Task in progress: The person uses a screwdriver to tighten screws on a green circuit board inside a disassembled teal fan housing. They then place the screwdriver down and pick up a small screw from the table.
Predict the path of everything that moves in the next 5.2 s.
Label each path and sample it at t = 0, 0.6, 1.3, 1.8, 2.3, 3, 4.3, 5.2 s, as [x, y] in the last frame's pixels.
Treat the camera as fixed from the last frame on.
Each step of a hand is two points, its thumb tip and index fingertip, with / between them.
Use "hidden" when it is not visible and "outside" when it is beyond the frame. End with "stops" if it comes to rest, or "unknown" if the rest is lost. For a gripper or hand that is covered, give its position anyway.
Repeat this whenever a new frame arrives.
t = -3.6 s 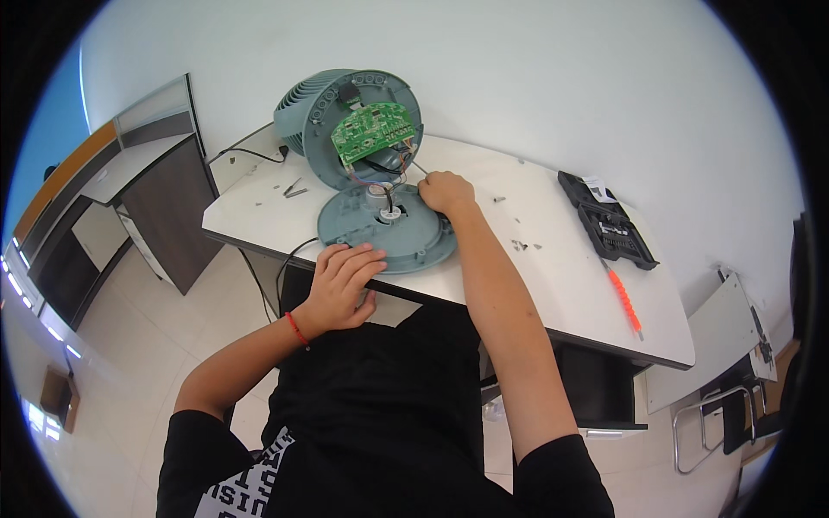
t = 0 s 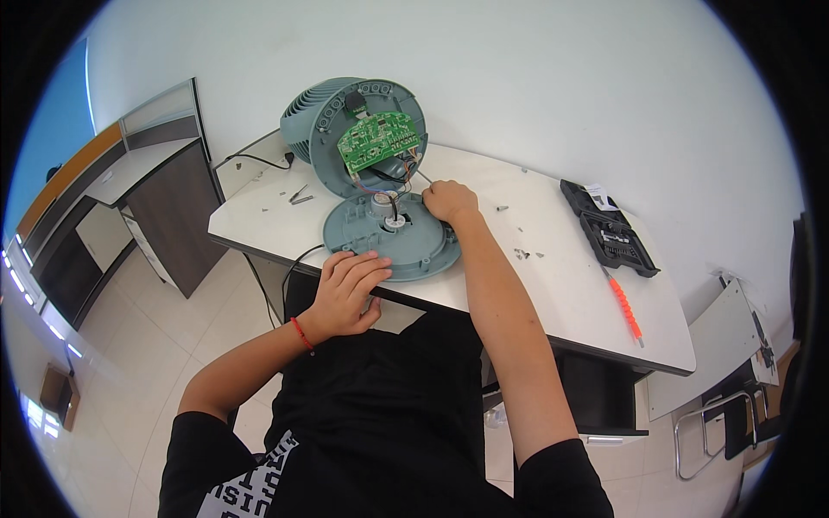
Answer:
black and yellow screwdriver: hidden [526, 134] [584, 156] [582, 154] [582, 157] [570, 167] [561, 193] [571, 192]

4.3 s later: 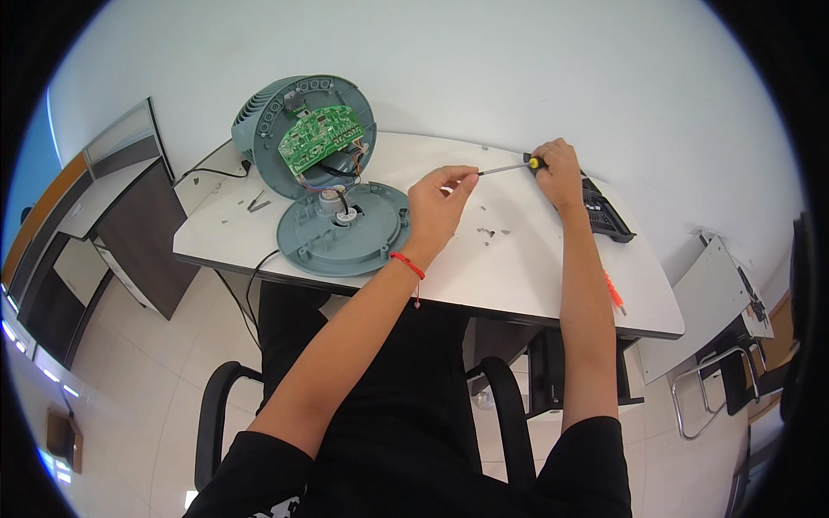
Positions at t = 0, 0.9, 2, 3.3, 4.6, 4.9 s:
small screw: [477, 174] hidden [481, 205] [472, 176] stops
left hand: [475, 177]/[474, 171] [480, 244]/[483, 242] [474, 191]/[467, 189] stops

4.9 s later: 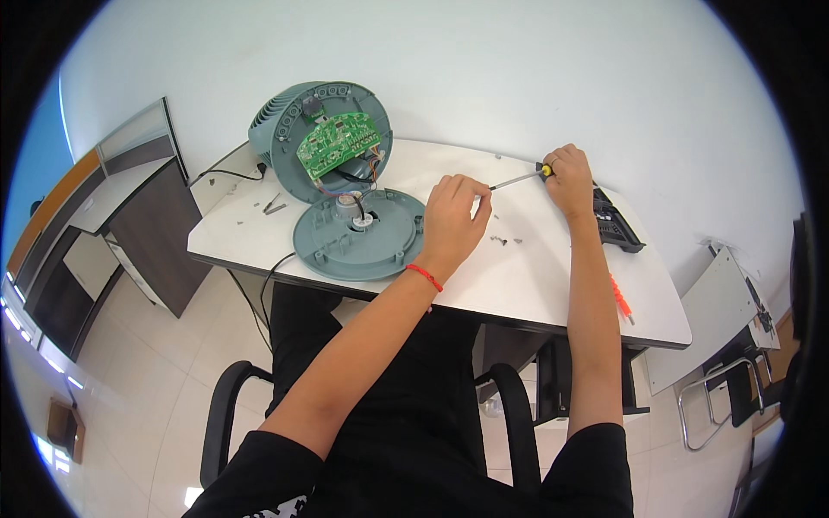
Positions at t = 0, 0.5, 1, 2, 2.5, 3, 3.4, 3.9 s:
right hand: [554, 170]/[547, 165] [554, 170]/[547, 165] [553, 171]/[546, 166] [548, 175]/[540, 172] [549, 176]/[541, 171] [549, 177]/[540, 172] [546, 178]/[537, 175] [545, 184]/[535, 179]

